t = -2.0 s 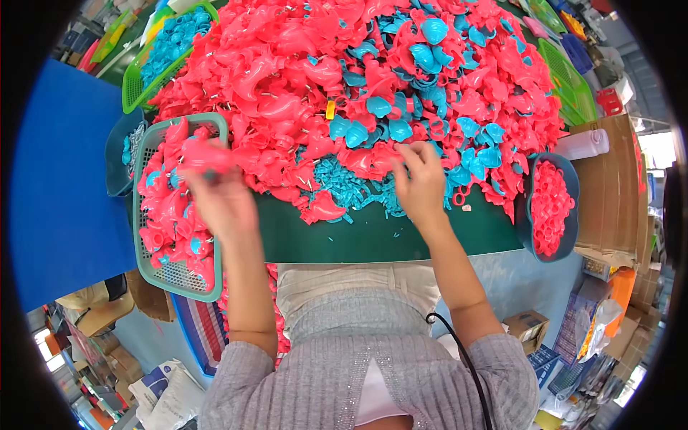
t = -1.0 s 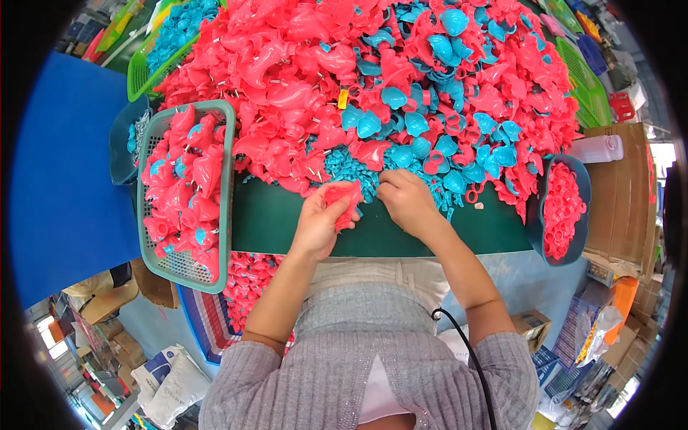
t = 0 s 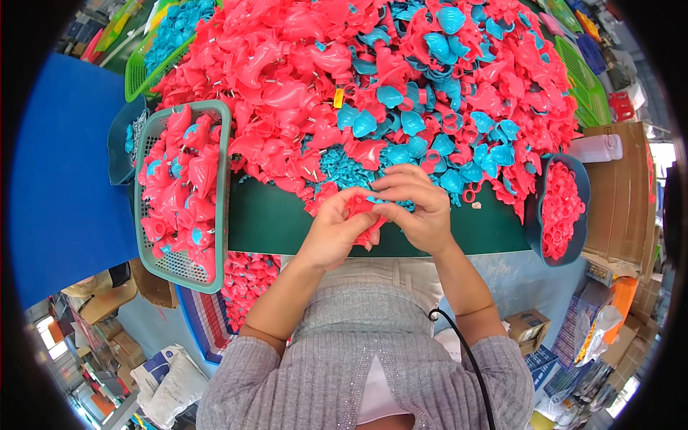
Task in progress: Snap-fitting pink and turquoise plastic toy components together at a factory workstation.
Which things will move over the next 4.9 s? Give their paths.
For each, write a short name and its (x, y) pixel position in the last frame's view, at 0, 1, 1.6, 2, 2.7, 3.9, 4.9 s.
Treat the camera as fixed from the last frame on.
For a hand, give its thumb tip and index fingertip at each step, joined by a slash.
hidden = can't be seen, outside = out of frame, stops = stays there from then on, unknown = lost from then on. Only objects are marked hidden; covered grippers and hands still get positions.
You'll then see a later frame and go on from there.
pink toy body half: (363, 218) (351, 196) (379, 186) (381, 189) (384, 190) (314, 217) (364, 198)
small turquoise toothed insert: (375, 200) (355, 180) (378, 168) (380, 173) (386, 176) (315, 204) (371, 185)
turquoise ribbed shell piece: hidden hidden (371, 191) (372, 194) (373, 200) (300, 222) (346, 200)
small metal pin: hidden hidden hidden hidden hidden (316, 175) (409, 170)
left hand: (374, 211)/(378, 200) (359, 190)/(361, 177) (342, 166)/(378, 160) (344, 169)/(383, 162) (349, 169)/(390, 167) (276, 197)/(322, 203) (326, 162)/(373, 184)
right hand: (378, 210)/(380, 198) (387, 162)/(402, 153) (380, 209)/(384, 201) (382, 208)/(387, 201) (383, 217)/(387, 210) (322, 182)/(328, 175) (400, 178)/(398, 158)

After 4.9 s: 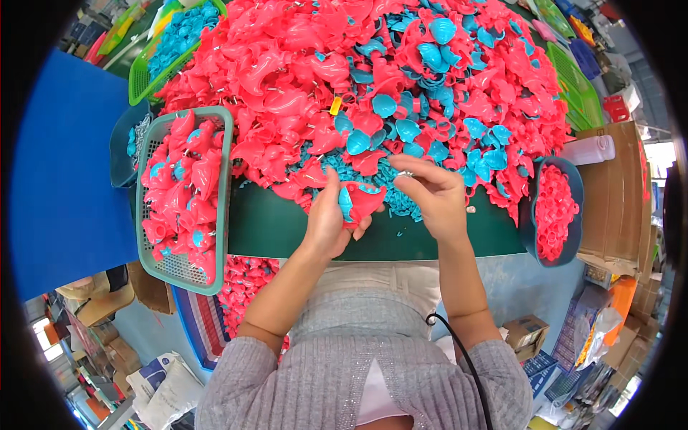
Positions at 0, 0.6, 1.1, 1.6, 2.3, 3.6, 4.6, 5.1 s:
pink toy body half: (362, 202) (377, 215) (383, 223) (356, 210) (338, 209) (373, 205) (378, 207) (348, 187)
small turquoise toothed insert: (369, 189) (388, 204) (373, 200) (360, 197) (338, 197) (374, 187) (385, 192) hidden
turquoise ribbed shell piece: (345, 203) (361, 215) (372, 224) (339, 215) (322, 216) (358, 209) (364, 220) hidden
small metal pin: (405, 174) hidden hidden (343, 190) (321, 193) (359, 185) (365, 194) hidden
pink toy body cover half: hidden hidden hidden hidden hidden (380, 208) (381, 203) (350, 185)
left hand: (325, 167)/(371, 189) (343, 172)/(389, 201) (354, 183)/(390, 214) (321, 183)/(368, 196) (304, 189)/(345, 194) (332, 178)/(375, 178) (383, 217)/(381, 185) (334, 186)/(351, 177)
right hand: (397, 182)/(395, 163) (396, 200)/(400, 199) (377, 201)/(391, 199) (436, 156)/(436, 154) (381, 185)/(382, 168) (375, 231)/(385, 191) (393, 214)/(388, 168) (410, 168)/(415, 159)

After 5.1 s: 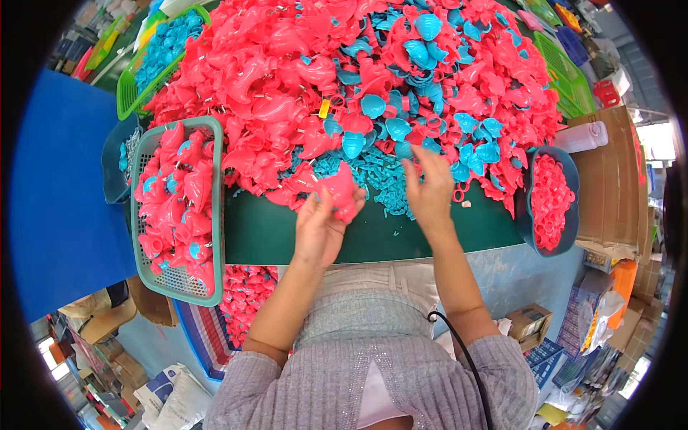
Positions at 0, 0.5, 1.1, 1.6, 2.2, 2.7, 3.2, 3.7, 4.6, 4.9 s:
pink toy body half: (340, 191) (341, 181) (344, 175) (316, 179) (145, 151) stops
pink toy body cover half: (342, 189) (343, 179) (346, 172) (318, 177) (145, 151) stops
small pink plastic ring: hidden (418, 170) (371, 199) (338, 197) hidden hidden hidden hidden hidden hidden
pink toy body half: hidden hidden hidden hidden (347, 129) (311, 148) (335, 199) (351, 207) (319, 219) (327, 214)
small turquoise toothed insert: hidden hidden hidden hidden hidden hidden (360, 179) (356, 188) (318, 210) (333, 202)
left hand: (326, 190)/(343, 180) (322, 174)/(347, 169) (321, 177)/(357, 165) (291, 185)/(303, 166) (314, 166)/(300, 141) (305, 161)/(301, 142) (335, 201)/(338, 184) (353, 206)/(358, 193) (311, 223)/(316, 211) (324, 216)/(329, 201)
right hand: (402, 168)/(407, 158) (408, 184)/(411, 177) (364, 215)/(385, 180) (354, 206)/(363, 181) (362, 132)/(372, 128) (355, 187)/(354, 176) (366, 184)/(369, 178) (365, 199)/(363, 191) (350, 169)/(349, 166) (353, 174)/(352, 168)

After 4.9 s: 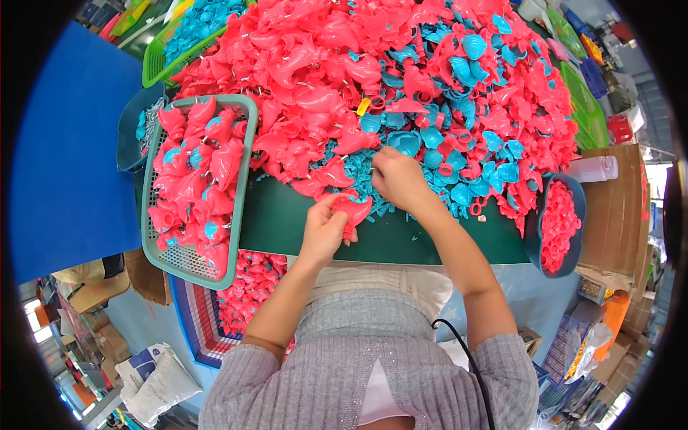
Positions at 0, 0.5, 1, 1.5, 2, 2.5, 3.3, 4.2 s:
pink toy body half: (350, 211) (385, 208) (388, 213) (357, 199) (357, 195) (365, 185) (385, 179) (391, 186)
small turquoise toothed insert: (358, 199) (359, 194) (360, 190) (361, 185) (359, 180) (368, 168) (388, 167) (393, 175)
small metal pin: (373, 169) (389, 195) (365, 188) (345, 183) (343, 179) (353, 169) (373, 168) (377, 175)
left hand: (348, 212)/(354, 198) (382, 206)/(389, 193) (388, 212)/(396, 204) (357, 199)/(359, 186) (359, 195)/(357, 182) (369, 179)/(368, 172) (364, 167)/(387, 162) (363, 177)/(396, 168)
right hand: (380, 174)/(379, 169) (395, 196)/(391, 187) (386, 190)/(388, 189) (391, 143)/(399, 141) (395, 156)/(396, 144) (398, 166)/(401, 161) (392, 203)/(392, 195) (390, 210)/(391, 206)

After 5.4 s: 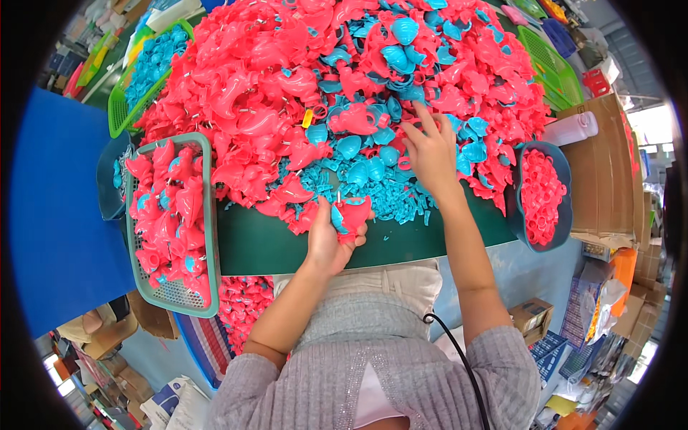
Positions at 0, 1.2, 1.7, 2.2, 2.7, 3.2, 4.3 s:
pink toy body half: (350, 216) (347, 213) (352, 214) (354, 217) (317, 203) (318, 176) (326, 195)
small turquoise toothed insert: (354, 201) hidden (356, 198) (358, 207) hidden hidden (317, 183)
small metal pin: (339, 197) (336, 187) (336, 199) (340, 210) hidden hidden (300, 196)
pink toy body cover half: hidden (352, 214) (355, 211) (356, 216) (319, 202) (318, 174) (328, 193)
small pink plastic ring: hidden hidden hidden hidden hidden (346, 191) (348, 211)
left hand: (321, 195)/(361, 198) (309, 186)/(353, 179) (346, 214)/(358, 194) (366, 231)/(356, 200) (305, 202)/(315, 192) (295, 174)/(316, 166) (329, 205)/(314, 186)
right hand: (409, 139)/(410, 123) (360, 248)/(353, 202) (359, 252)/(352, 211) (372, 203)/(364, 193) (378, 142)/(387, 123) (346, 200)/(356, 182) (340, 229)/(335, 195)

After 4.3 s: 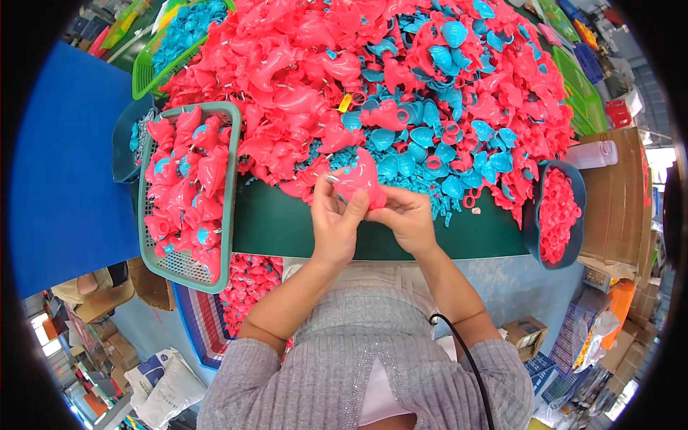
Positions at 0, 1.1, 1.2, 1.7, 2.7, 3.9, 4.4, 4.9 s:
gray-green perforated plastic basket: (189, 198) (189, 198) (192, 202) (177, 233) (258, 343) (186, 336) (165, 253) (188, 192)
pink toy body half: (161, 131) (161, 131) (161, 132) (133, 173) hidden hidden hidden hidden
pink toy body cover half: (161, 131) (161, 131) (161, 132) (133, 173) hidden hidden hidden hidden
left hand: (362, 191)/(348, 170) (151, 246)/(135, 241) (171, 261)/(173, 250) (185, 302)/(182, 287) (256, 371)/(257, 375) (200, 365)/(194, 373) (168, 327)/(169, 306) (162, 268)/(154, 269)
right hand: (366, 217)/(365, 183) (394, 201)/(390, 187) (384, 202)/(381, 188) (331, 208)/(326, 190) (367, 189)/(360, 177) (400, 186)/(401, 173) (402, 189)/(401, 177) (416, 193)/(415, 181)

